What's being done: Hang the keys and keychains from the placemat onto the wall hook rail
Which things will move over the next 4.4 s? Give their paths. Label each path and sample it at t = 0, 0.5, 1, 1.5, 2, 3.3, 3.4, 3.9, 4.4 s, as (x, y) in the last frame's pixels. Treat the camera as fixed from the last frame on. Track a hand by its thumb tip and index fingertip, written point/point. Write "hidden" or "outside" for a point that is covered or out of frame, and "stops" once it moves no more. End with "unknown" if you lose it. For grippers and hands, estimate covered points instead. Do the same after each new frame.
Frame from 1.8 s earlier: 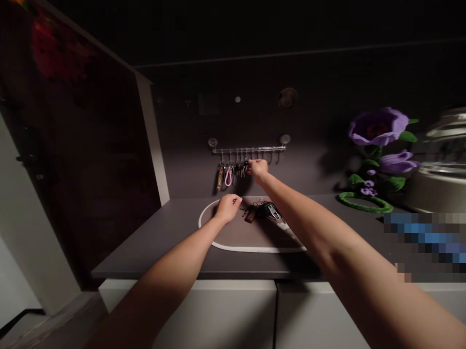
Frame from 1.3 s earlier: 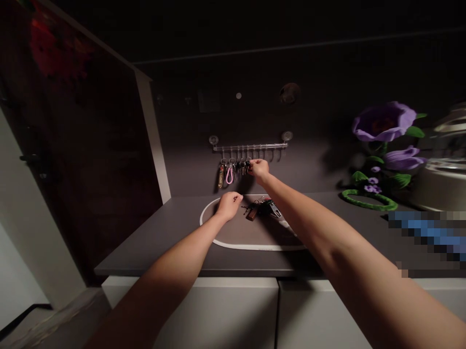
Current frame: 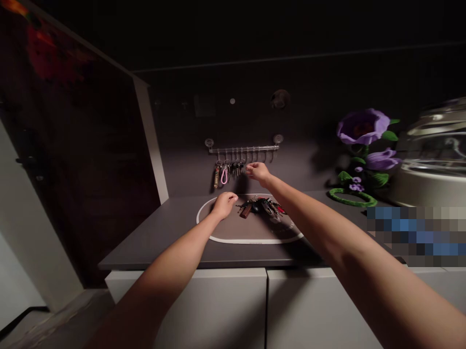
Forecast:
key with red fob: hidden hidden hidden (260, 199) (256, 197) (252, 193) (253, 192) (255, 187) (255, 188)
left hand: (236, 198)/(239, 200) (237, 198)/(239, 200) (237, 198)/(239, 199) (237, 198)/(240, 200) (238, 197)/(240, 199) (237, 194)/(240, 194) (237, 193)/(240, 192) (247, 181)/(249, 180) (250, 181)/(252, 183)
right hand: (246, 167)/(246, 167) (253, 188)/(253, 188) (257, 197)/(257, 196) (258, 197)/(258, 198) (256, 195)/(256, 195) (251, 187)/(253, 187) (251, 186)/(253, 187) (254, 181)/(256, 182) (255, 180)/(255, 181)

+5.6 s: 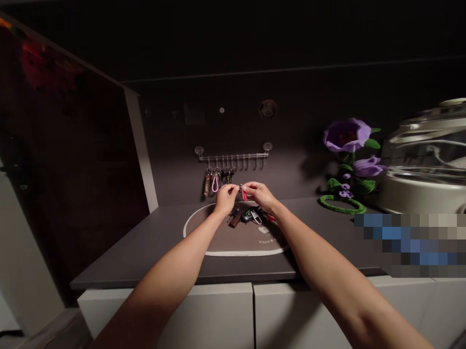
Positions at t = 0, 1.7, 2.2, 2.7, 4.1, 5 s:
key with red fob: (244, 194) (239, 173) stops
left hand: (238, 187)/(239, 188) (225, 187)/(229, 188) (227, 189)/(230, 191) (234, 197)/(236, 197) (239, 207)/(240, 208) (235, 193)/(235, 191)
right hand: (243, 188)/(244, 188) (240, 168)/(241, 170) (242, 172)/(242, 171) (245, 184)/(245, 184) (249, 197)/(247, 198) (245, 196)/(243, 197)

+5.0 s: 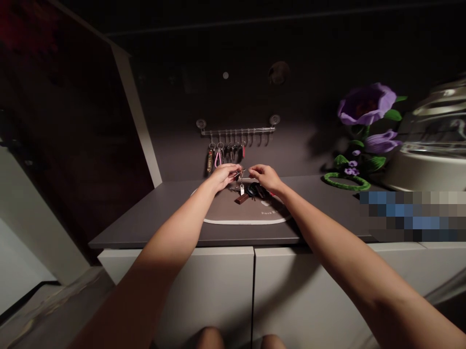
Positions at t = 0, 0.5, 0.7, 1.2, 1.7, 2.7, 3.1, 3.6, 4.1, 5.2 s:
silver keys with long pendant: (241, 182) (241, 172) (244, 172) (246, 170) (244, 172) (249, 152) (249, 153) hidden hidden (248, 157)
left hand: (239, 168)/(240, 166) (241, 160)/(242, 160) (243, 160)/(243, 159) (244, 161)/(243, 160) (244, 160)/(243, 159) (240, 168)/(240, 166) (238, 172)/(238, 171) (235, 173)/(237, 174) (234, 176)/(237, 177) (238, 187)/(237, 189)
right hand: (249, 171)/(247, 173) (248, 164)/(246, 163) (252, 160)/(248, 161) (250, 163)/(251, 166) (249, 166)/(248, 164) (250, 139)/(252, 146) (251, 138)/(249, 140) unknown

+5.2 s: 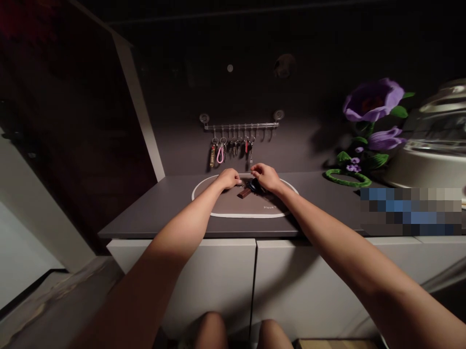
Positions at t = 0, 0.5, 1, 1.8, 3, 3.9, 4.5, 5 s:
small key on ring: (240, 183) (240, 185) (242, 178) (247, 168) (260, 145) (257, 147) stops
left hand: (241, 182)/(240, 184) (240, 182)/(240, 183) (242, 171)/(243, 172) (245, 162)/(246, 162) (247, 171)/(248, 172) (247, 171)/(248, 173) (251, 173)/(252, 173) (259, 182)/(254, 182)
right hand: (253, 172)/(250, 171) (251, 176)/(247, 175) (246, 175)/(244, 174) (248, 166)/(249, 166) (261, 136)/(262, 138) (260, 140)/(260, 140) (258, 149)/(258, 147) (261, 163)/(261, 160)

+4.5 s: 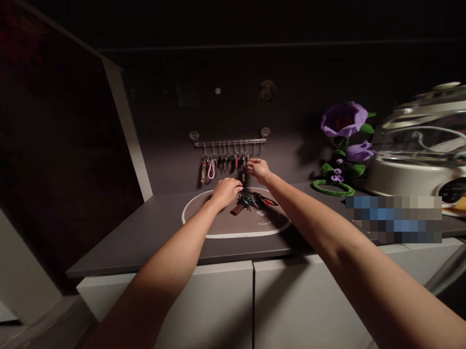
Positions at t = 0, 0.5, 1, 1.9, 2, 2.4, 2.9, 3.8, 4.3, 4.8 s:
car key bunch with red tag: (255, 201) (255, 201) (254, 202) (248, 190) (248, 189) (247, 185) (248, 185) (252, 189) (263, 193) (256, 197)
left hand: (242, 188)/(243, 187) (251, 196)/(246, 197) (250, 200)/(244, 202) (237, 181)/(236, 177) (236, 179)/(234, 175) (233, 175)/(233, 173) (234, 175)/(234, 174) (232, 178)/(231, 177) (249, 180)/(249, 178) (246, 179)/(248, 181)
right hand: (247, 163)/(248, 161) (251, 177)/(251, 174) (255, 187)/(252, 185) (252, 186)/(249, 184) (251, 187)/(249, 186) (247, 189)/(247, 188) (247, 187)/(246, 186) (253, 178)/(252, 178) (256, 174)/(258, 175) (250, 180)/(252, 179)

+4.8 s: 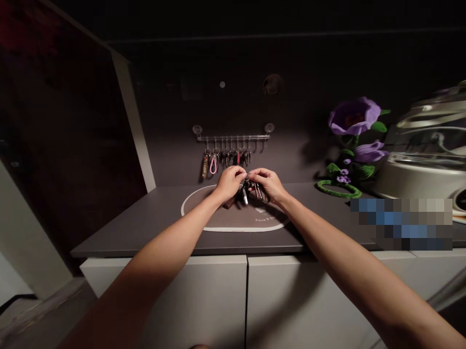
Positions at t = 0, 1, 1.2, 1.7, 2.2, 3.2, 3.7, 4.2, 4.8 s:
car key bunch with red tag: (250, 190) (247, 189) (248, 187) (258, 174) (258, 160) stops
keys with brown leather strap: (229, 204) (229, 204) (229, 204) (229, 204) (229, 204) (229, 204) (229, 204) (235, 199) (236, 197)
left hand: (246, 174)/(248, 176) (246, 168)/(244, 170) (248, 169)/(246, 169) (241, 175)/(243, 176) (240, 179)/(243, 181) (240, 180)/(242, 182) (240, 185)/(240, 184) (244, 197)/(239, 190) (240, 195)/(238, 194)
right hand: (250, 175)/(252, 175) (252, 173)/(250, 173) (253, 171)/(252, 172) (262, 153)/(264, 159) (263, 140)/(261, 147) (262, 148)/(261, 151) (259, 162)/(256, 160) (251, 187)/(247, 187) (248, 188)/(245, 188)

